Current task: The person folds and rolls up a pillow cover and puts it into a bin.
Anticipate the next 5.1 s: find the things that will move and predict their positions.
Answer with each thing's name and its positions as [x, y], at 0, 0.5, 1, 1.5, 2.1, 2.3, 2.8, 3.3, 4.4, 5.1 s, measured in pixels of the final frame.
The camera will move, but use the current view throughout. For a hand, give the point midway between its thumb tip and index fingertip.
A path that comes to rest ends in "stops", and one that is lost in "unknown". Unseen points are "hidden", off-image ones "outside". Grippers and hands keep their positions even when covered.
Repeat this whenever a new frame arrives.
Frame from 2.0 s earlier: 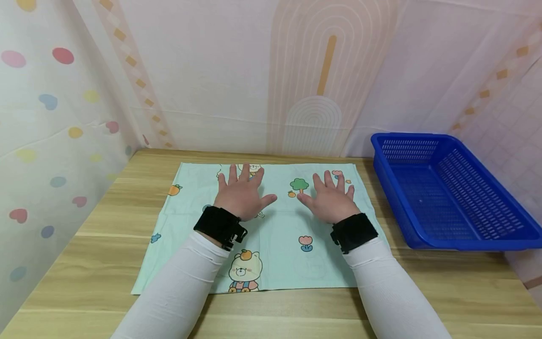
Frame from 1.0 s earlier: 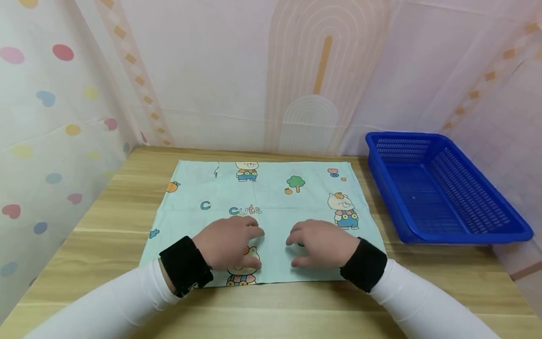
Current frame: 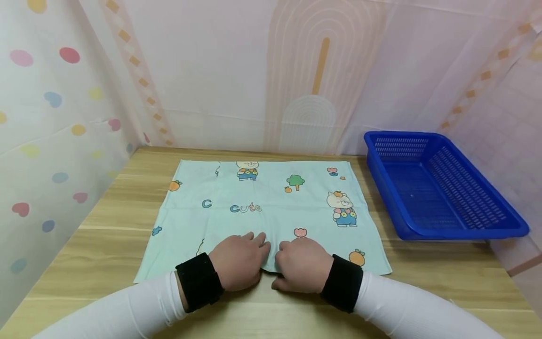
mint green cartoon-print pillow cover: [266, 214] [266, 212] [267, 211] [266, 210] [267, 209] [267, 208] [267, 207] [264, 206] [252, 209] [250, 216]
left hand: [251, 253] [239, 253] [206, 252] [172, 248] [141, 242] [136, 237] [135, 218] [127, 212] [105, 198] [106, 196]
right hand: [269, 274] [283, 260] [312, 254] [342, 250] [361, 249] [362, 249] [360, 247] [358, 241] [360, 206] [359, 200]

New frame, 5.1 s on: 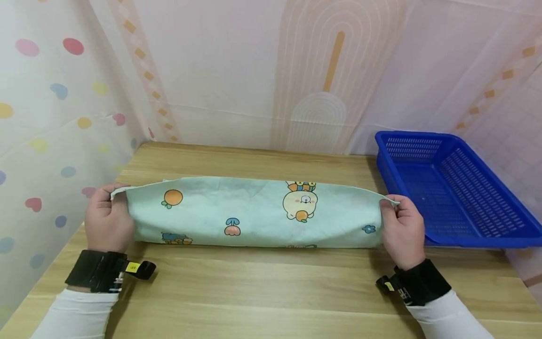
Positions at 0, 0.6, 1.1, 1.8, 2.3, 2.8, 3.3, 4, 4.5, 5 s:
left hand: [116, 187] [118, 185] [125, 182] [140, 189] [149, 201] [145, 206] [144, 213] [137, 222] [134, 224] [132, 220]
right hand: [368, 200] [362, 190] [357, 184] [354, 187] [344, 210] [349, 209] [349, 215] [350, 222] [355, 216] [355, 212]

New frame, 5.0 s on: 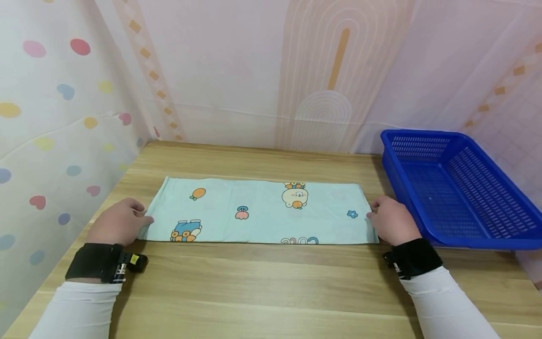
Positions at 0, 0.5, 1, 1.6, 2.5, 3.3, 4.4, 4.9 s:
mint green cartoon-print pillow cover: [262, 211] [261, 211] [262, 211] [262, 210] [262, 210] [274, 201] [282, 195] [282, 195]
left hand: [137, 213] [179, 219] [180, 225] [177, 224] [177, 222] [198, 220] [183, 182] [180, 182]
right hand: [357, 210] [320, 221] [321, 228] [321, 231] [321, 231] [330, 210] [252, 212] [170, 239]

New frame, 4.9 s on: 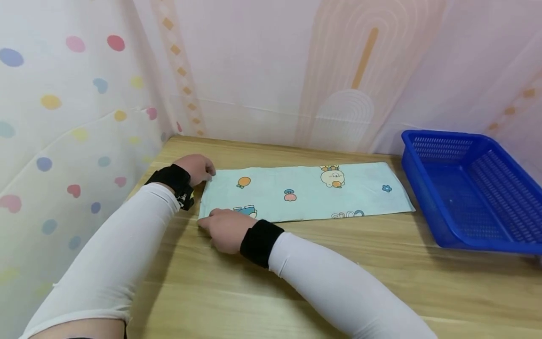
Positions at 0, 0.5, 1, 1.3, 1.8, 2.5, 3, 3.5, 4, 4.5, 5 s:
right hand: [195, 231] [190, 234] [191, 232] [191, 230] [197, 225] [201, 226] [202, 226] [205, 228] [198, 227] [198, 222] [199, 221]

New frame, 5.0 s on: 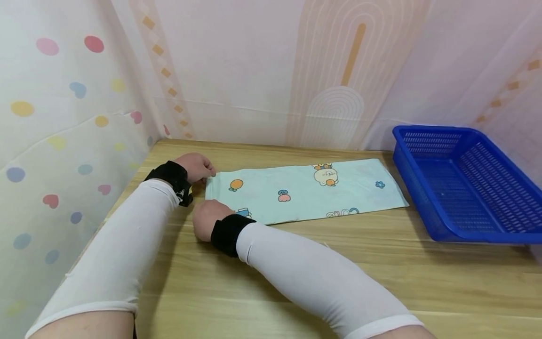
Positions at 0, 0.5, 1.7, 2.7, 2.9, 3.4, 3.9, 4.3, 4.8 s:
right hand: [191, 227] [199, 225] [202, 229] [200, 231] [200, 229] [211, 227] [213, 227] [211, 229] [205, 232]

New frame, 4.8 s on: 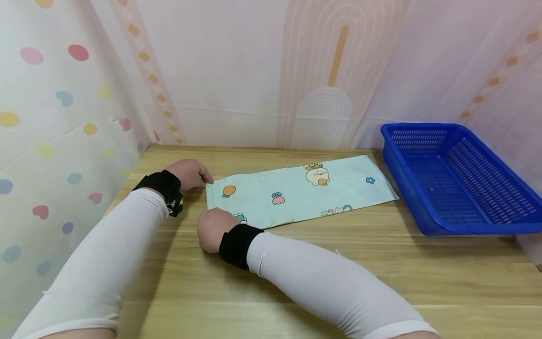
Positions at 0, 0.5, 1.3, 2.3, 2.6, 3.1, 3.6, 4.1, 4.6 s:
right hand: [196, 238] [198, 238] [205, 232] [211, 235] [214, 231] [207, 238] [209, 237] [212, 237] [215, 236]

